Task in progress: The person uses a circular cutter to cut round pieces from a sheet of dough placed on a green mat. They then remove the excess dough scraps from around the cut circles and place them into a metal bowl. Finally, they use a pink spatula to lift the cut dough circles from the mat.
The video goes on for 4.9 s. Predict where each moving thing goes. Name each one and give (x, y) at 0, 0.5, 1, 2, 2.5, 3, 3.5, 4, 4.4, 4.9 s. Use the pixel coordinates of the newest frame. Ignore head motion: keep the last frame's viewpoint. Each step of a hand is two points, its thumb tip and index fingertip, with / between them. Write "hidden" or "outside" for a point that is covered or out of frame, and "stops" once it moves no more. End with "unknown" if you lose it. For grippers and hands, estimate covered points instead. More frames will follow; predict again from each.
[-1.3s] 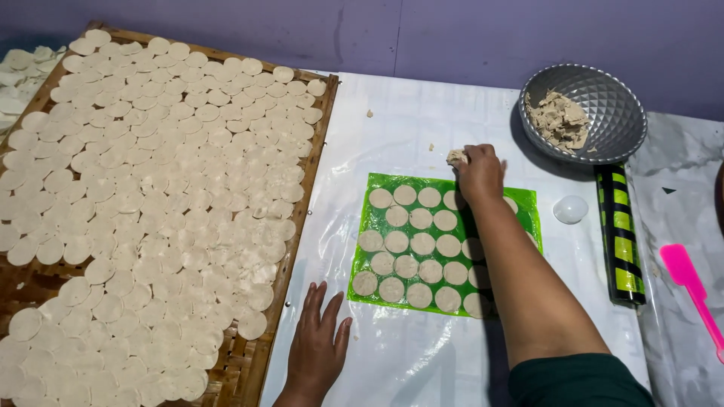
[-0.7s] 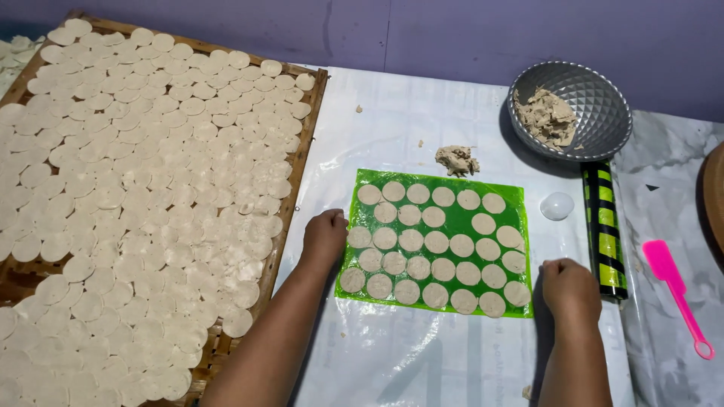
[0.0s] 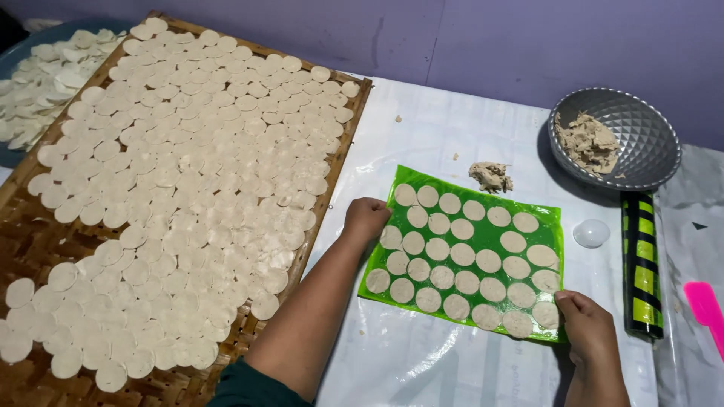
green plastic mat: (466, 253) (431, 256) (361, 281) (373, 279) (364, 277) (365, 280) (375, 284) (362, 278) stops
pink spatula: (710, 317) (710, 317) (710, 317) (710, 317) outside outside outside outside outside outside
round dough piece: (428, 300) (427, 325) (412, 314) (428, 318) (419, 313) (421, 316) (429, 319) (415, 316) stops
left hand: (390, 212)/(387, 211) (336, 271)/(337, 271) (321, 358)/(324, 354) (328, 351)/(330, 360) (320, 351)/(320, 356) (324, 350)/(325, 357) (333, 351)/(337, 358) (326, 351)/(333, 362) (324, 355)/(332, 366) (335, 388)/outside
right hand: (559, 294)/(553, 294) (539, 234)/(537, 234) (415, 193)/(413, 189) (681, 357)/(674, 345) (709, 346)/(719, 348) (698, 348)/outside (511, 375)/(521, 340) (438, 376)/(445, 357) (426, 372)/(432, 354) (426, 362)/(433, 344)

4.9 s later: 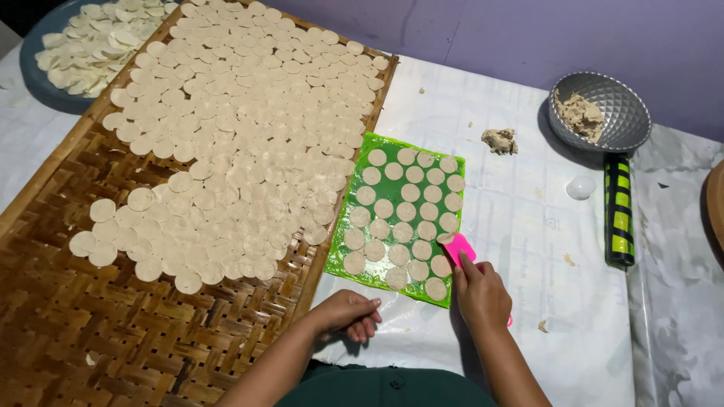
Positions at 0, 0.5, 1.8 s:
pink spatula: (471, 267) (407, 277) (407, 265)
round dough piece: (446, 239) (375, 258) hidden
left hand: (376, 299)/(377, 318) (362, 247)/(377, 254) (179, 162)/(183, 144)
right hand: (457, 271)/(461, 259) (409, 292)/(401, 267) (412, 280)/(406, 262)

